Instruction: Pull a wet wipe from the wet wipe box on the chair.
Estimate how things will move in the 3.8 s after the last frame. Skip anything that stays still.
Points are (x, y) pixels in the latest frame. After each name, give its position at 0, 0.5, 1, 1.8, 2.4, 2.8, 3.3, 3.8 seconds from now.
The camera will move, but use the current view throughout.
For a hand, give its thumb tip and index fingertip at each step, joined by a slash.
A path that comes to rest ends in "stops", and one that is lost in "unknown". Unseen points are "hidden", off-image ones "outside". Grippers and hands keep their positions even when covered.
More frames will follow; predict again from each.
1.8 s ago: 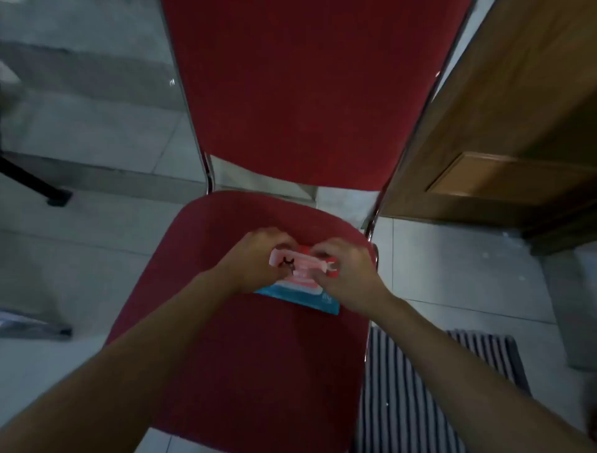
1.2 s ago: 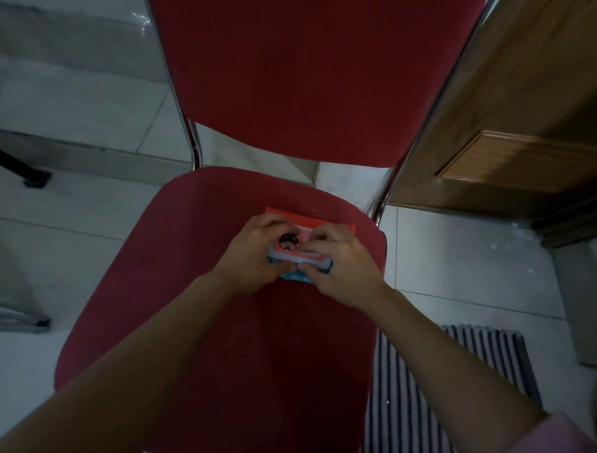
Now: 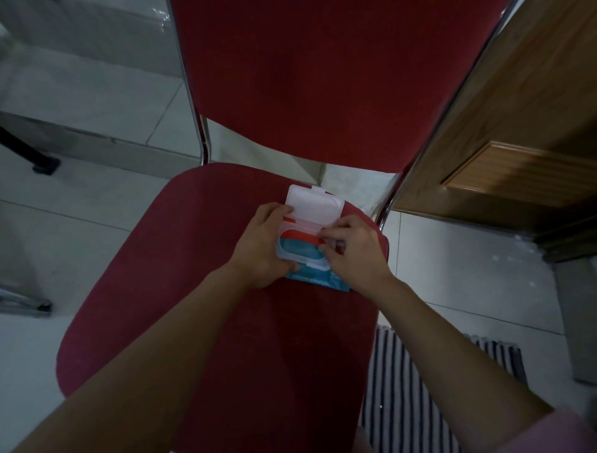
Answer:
white wet wipe: hidden hidden hidden (299, 235) (344, 215) (358, 246) (346, 277) (350, 270)
left hand: (298, 265)/(291, 204) (301, 246)/(292, 202) (306, 241)/(295, 229) (281, 219)/(289, 215) (297, 234)/(293, 233) (292, 248)/(303, 237) (286, 238)/(283, 224) (297, 242)/(300, 209)
right hand: (323, 241)/(318, 229) (320, 247)/(313, 235) (310, 228)/(311, 230) (304, 221)/(304, 227) (348, 202)/(335, 197) (356, 232)/(339, 220) (344, 258)/(319, 255) (346, 242)/(326, 237)

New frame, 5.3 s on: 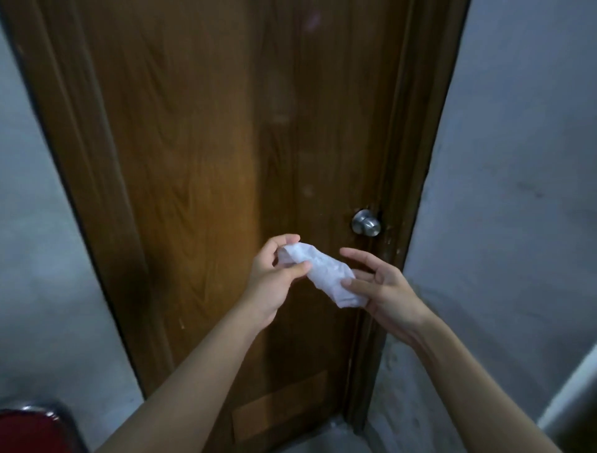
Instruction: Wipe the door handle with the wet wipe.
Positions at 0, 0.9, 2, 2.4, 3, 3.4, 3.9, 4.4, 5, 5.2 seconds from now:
white wet wipe: (325, 273) (362, 214) (379, 214) (380, 219) (385, 230) (376, 219) (381, 232) (383, 221) (378, 229) (383, 234)
left hand: (312, 262)/(304, 237) (354, 203)/(362, 207) (373, 227)/(362, 212) (375, 225)/(359, 204) (378, 227)/(363, 206) (375, 225)/(362, 207) (377, 229)/(361, 207) stops
right hand: (339, 282)/(337, 250) (365, 204)/(366, 193) (385, 218)/(378, 205) (386, 225)/(379, 211) (387, 229)/(380, 216) (377, 222)/(370, 211) (382, 235)/(378, 218) (379, 233)/(374, 218) (380, 227)/(371, 216) (384, 235)/(380, 218)

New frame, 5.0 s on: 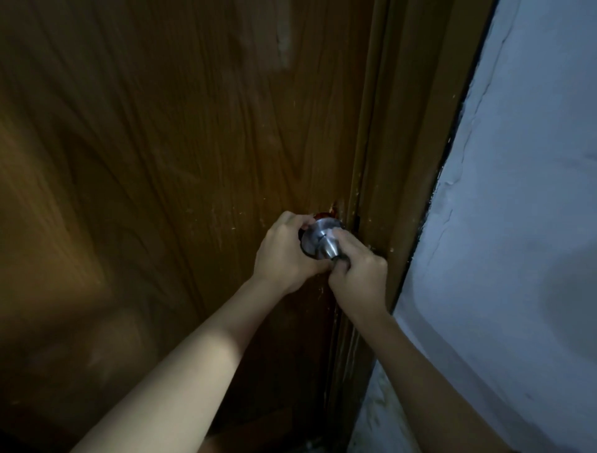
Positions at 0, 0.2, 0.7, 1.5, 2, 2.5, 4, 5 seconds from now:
white wet wipe: (341, 257) (351, 266) (336, 272) (343, 254) (337, 250) (343, 267) hidden (324, 272)
left hand: (336, 259)/(317, 216) (340, 262)/(318, 217) (336, 262)/(317, 216) (338, 260)/(316, 214) (335, 260)/(316, 215) (335, 263)/(314, 216) (323, 267)/(326, 239) (322, 272)/(329, 265)
right hand: (344, 254)/(332, 230) (351, 268)/(349, 235) (334, 276)/(328, 253) (343, 267)/(343, 232) (333, 265)/(334, 226) (342, 271)/(344, 236) (348, 269)/(360, 223) (331, 272)/(322, 272)

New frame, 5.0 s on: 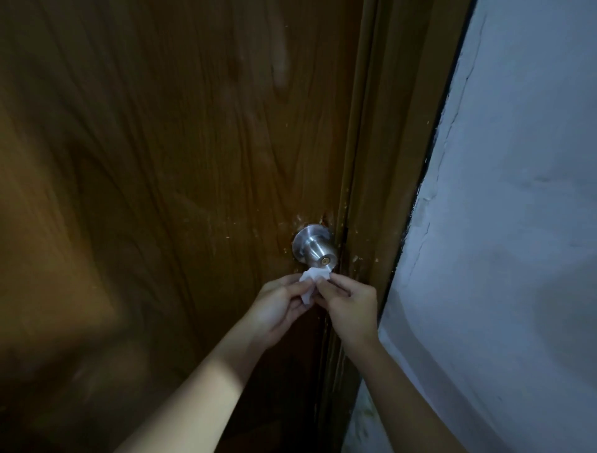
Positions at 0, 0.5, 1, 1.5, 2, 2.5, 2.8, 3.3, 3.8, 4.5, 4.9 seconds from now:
white wet wipe: (314, 280) (330, 257) (311, 282) (319, 264) (320, 250) (320, 254) (315, 263) (332, 252) (315, 233) hidden hidden
brown wooden door with metal knob: (173, 219) (173, 219) (173, 219) (173, 219) (173, 219) (173, 219) (173, 219) (173, 219) (173, 219) (176, 201) (176, 206)
left hand: (312, 281)/(319, 274) (310, 256)/(306, 255) (295, 271)/(293, 273) (297, 246)/(302, 243) (303, 247)/(305, 237) (299, 257)/(307, 245) (282, 248)/(296, 247) (285, 245)/(288, 232) (328, 263)/(308, 219) (319, 246)/(307, 217) (319, 255)/(310, 224)
right hand: (320, 281)/(311, 280) (350, 246)/(350, 241) (337, 276)/(333, 272) (343, 256)/(340, 253) (343, 255)/(340, 241) (312, 277)/(312, 248) (309, 276)/(312, 270) (332, 272)/(324, 258) (321, 231)/(315, 229) (321, 235)/(316, 238) (322, 241)/(321, 234)

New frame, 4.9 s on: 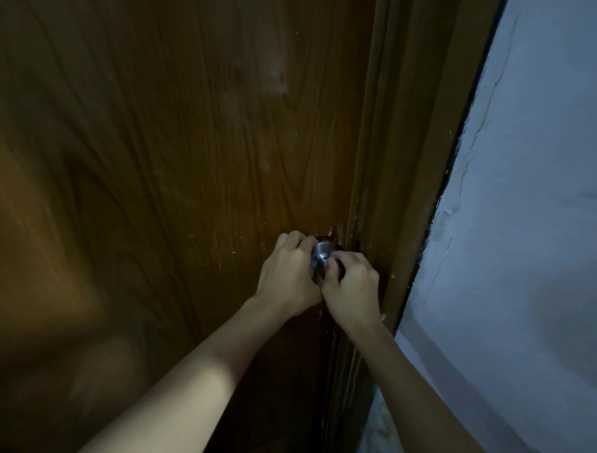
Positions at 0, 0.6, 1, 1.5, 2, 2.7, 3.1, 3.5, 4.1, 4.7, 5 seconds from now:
white wet wipe: hidden hidden hidden hidden (310, 288) (318, 276) (341, 258) (342, 250) (343, 238) (313, 255) (323, 251)
left hand: (330, 271)/(320, 237) (343, 289)/(329, 246) (339, 286)/(327, 242) (340, 286)/(324, 239) (333, 290)/(313, 246) (324, 273)/(327, 261) (331, 263)/(343, 250) (326, 265)/(338, 255) (326, 250)/(332, 240) (287, 290)/(309, 267) (306, 267)/(318, 248)
right hand: (333, 256)/(331, 248) (338, 268)/(339, 255) (337, 271)/(341, 251) (328, 272)/(333, 262) (338, 268)/(326, 269) (351, 266)/(336, 268) (344, 269)/(334, 264) (342, 268)/(334, 261) (342, 267)/(334, 259) (341, 267)/(334, 261) (334, 261)/(331, 260)

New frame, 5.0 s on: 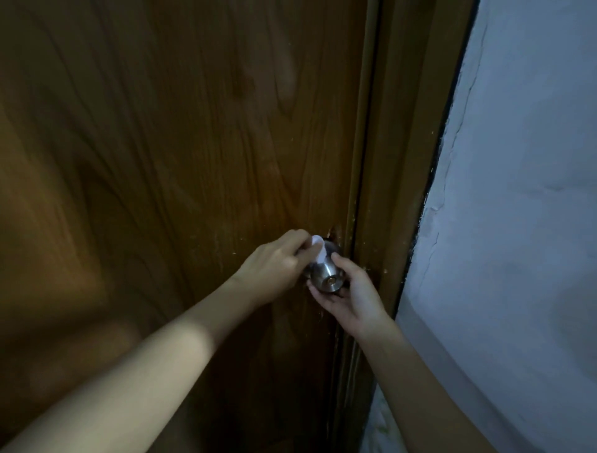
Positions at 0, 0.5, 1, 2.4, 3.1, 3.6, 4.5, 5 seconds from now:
white wet wipe: (318, 248) (306, 265) hidden hidden hidden (334, 241) (341, 263) hidden
left hand: (301, 263)/(313, 244) (297, 282)/(301, 272) (299, 293)/(299, 289) (324, 290)/(332, 284) (333, 275)/(320, 250) (334, 279)/(324, 258) (329, 287)/(321, 255) (328, 283)/(320, 252)
right hand: (328, 256)/(326, 256) (328, 259)/(328, 260) (327, 259)/(327, 260) (330, 261)/(324, 268) (337, 268)/(336, 254) (346, 238)/(343, 222) (344, 268)/(342, 250) (318, 293)/(316, 276)

